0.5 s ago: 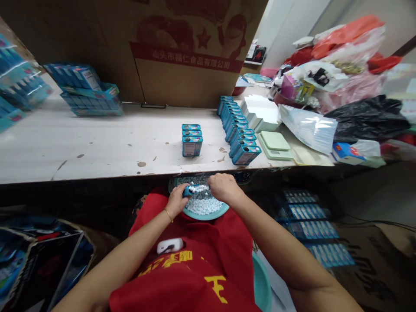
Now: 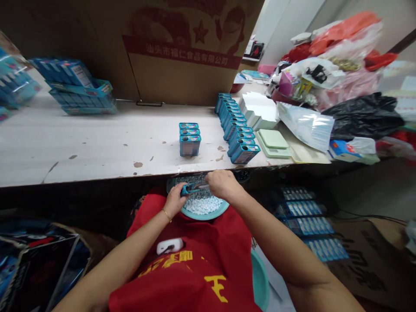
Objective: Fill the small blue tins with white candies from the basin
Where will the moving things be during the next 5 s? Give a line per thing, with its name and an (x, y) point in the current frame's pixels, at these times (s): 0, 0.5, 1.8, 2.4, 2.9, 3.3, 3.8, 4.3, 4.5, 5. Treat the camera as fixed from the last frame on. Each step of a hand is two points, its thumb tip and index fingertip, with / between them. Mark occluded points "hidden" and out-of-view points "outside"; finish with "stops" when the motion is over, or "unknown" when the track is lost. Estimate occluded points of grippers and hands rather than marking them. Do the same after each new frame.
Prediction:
small blue tin: (187, 190) (172, 186) (183, 188) (173, 187) (181, 188) (183, 188) (182, 188) (175, 189) (174, 188) (180, 188)
narrow metal scoop: (200, 186) (201, 192) (198, 183) (195, 194) (202, 186) (196, 186) (206, 191) (197, 194) (199, 191) (198, 187)
left hand: (186, 195)/(188, 185) (175, 190)/(170, 182) (181, 194)/(181, 184) (177, 192)/(172, 183) (180, 194)/(180, 183) (180, 195)/(183, 184) (180, 194)/(180, 184) (176, 193)/(174, 184) (175, 194)/(172, 184) (178, 195)/(179, 184)
right hand: (213, 182)/(209, 181) (206, 196)/(203, 195) (215, 181)/(208, 182) (202, 195)/(197, 194) (217, 190)/(208, 188) (211, 186)/(204, 185) (221, 192)/(213, 191) (202, 197)/(198, 194) (205, 193)/(200, 191) (212, 189)/(205, 189)

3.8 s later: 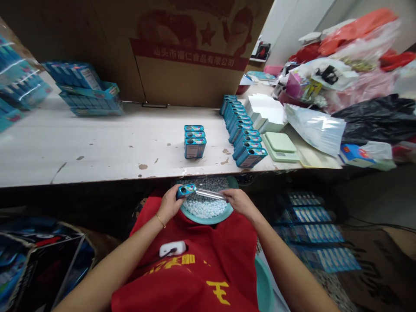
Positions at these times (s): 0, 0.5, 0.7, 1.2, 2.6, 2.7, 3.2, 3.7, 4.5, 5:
small blue tin: (187, 191) (180, 190) (179, 190) (184, 191) (179, 192) (184, 191) (186, 186) (194, 156) (196, 152) (196, 152)
narrow metal scoop: (211, 194) (201, 197) (203, 194) (203, 191) (208, 194) (206, 192) (202, 188) (223, 179) (210, 201) (204, 205)
left hand: (184, 197)/(185, 187) (181, 197)/(179, 187) (180, 197)/(177, 187) (182, 198)/(183, 187) (178, 197)/(178, 186) (182, 197)/(183, 185) (184, 193)/(186, 181) (194, 162)/(189, 151) (73, 199)/(55, 189) outside
right hand: (226, 196)/(218, 195) (206, 200)/(202, 196) (210, 196)/(204, 194) (217, 193)/(210, 193) (224, 198)/(217, 197) (223, 195)/(214, 193) (222, 187)/(212, 184) (242, 187)/(233, 183) (223, 211)/(219, 208) unknown

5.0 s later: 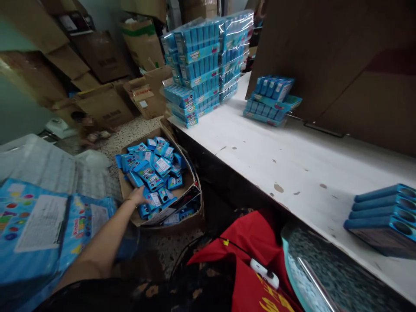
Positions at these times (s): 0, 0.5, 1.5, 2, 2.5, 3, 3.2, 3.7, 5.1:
small blue tin: hidden (194, 187) (290, 245) (320, 250) (341, 268) (340, 267) (339, 270) (332, 257) (336, 262)
narrow metal scoop: (339, 299) (317, 286) (372, 291) (340, 284) (385, 303) (400, 301) outside outside hidden
left hand: (149, 199)/(144, 186) (188, 182)/(187, 173) (287, 249)/(288, 235) (326, 257)/(317, 238) (344, 280)/(346, 265) (338, 276)/(340, 262) (334, 275)/(341, 264) (332, 265)/(330, 248) (325, 264)/(335, 254)

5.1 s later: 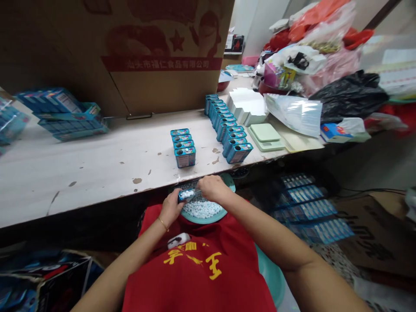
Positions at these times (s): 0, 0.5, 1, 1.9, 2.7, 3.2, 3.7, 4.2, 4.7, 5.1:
small blue tin: (186, 195) (178, 195) (176, 196) (183, 194) (176, 198) (180, 196) (182, 196) (182, 197) (183, 183) (187, 175)
narrow metal scoop: hidden hidden (199, 197) (189, 191) (194, 192) (197, 192) (191, 195) (204, 185) (202, 178) (196, 169)
left hand: (184, 201)/(183, 192) (179, 201)/(176, 193) (178, 201)/(173, 193) (183, 201)/(181, 192) (177, 203)/(173, 195) (182, 202)/(180, 192) (182, 202)/(181, 193) (183, 203)/(178, 194) (187, 188)/(182, 179) (190, 174)/(185, 166)

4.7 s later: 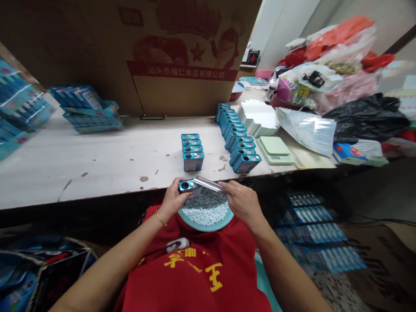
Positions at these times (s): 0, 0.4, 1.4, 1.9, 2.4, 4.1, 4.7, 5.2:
small blue tin: (193, 161) (193, 161) (193, 161) (197, 143) (208, 120) hidden hidden hidden
small blue tin: (188, 186) (194, 179) (190, 168) (198, 151) (210, 126) hidden hidden hidden
narrow metal scoop: (208, 184) (204, 174) (202, 148) (188, 128) (201, 107) (170, 211) (168, 216) (173, 218)
row of three blue tins: (192, 144) (192, 144) (192, 144) (196, 129) (206, 109) hidden hidden hidden
cardboard tray of blue tins: (23, 277) (23, 277) hidden hidden hidden hidden outside outside
left hand: (193, 192)/(188, 182) (197, 178)/(193, 170) (195, 174)/(179, 150) (201, 154)/(189, 137) (215, 127)/(203, 113) unknown
right hand: (226, 191)/(218, 184) (222, 180)/(214, 173) (206, 153)/(210, 154) (194, 132)/(195, 129) (206, 110)/(207, 109) (169, 221)/(176, 213) (169, 225)/(174, 219) (175, 227)/(180, 220)

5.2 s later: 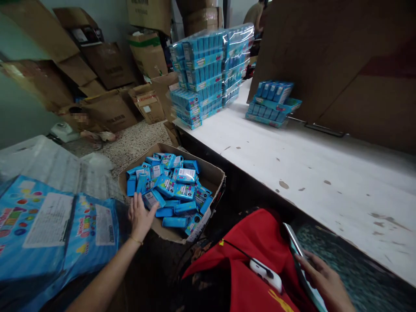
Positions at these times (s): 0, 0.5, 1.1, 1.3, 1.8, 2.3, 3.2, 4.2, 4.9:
small blue tin: (153, 200) (192, 172) (368, 296) (369, 293) (381, 263) (381, 254) (397, 280) (398, 259) (392, 271)
narrow metal scoop: (294, 243) (318, 255) (403, 303) (383, 286) (357, 274) (342, 267) (389, 280) hidden (387, 281)
left hand: (157, 201)/(139, 192) (179, 172)/(180, 166) unknown
right hand: (297, 255)/(297, 251) (317, 270)/(317, 263) (349, 296)/(349, 279) (349, 292)/(343, 275) unknown

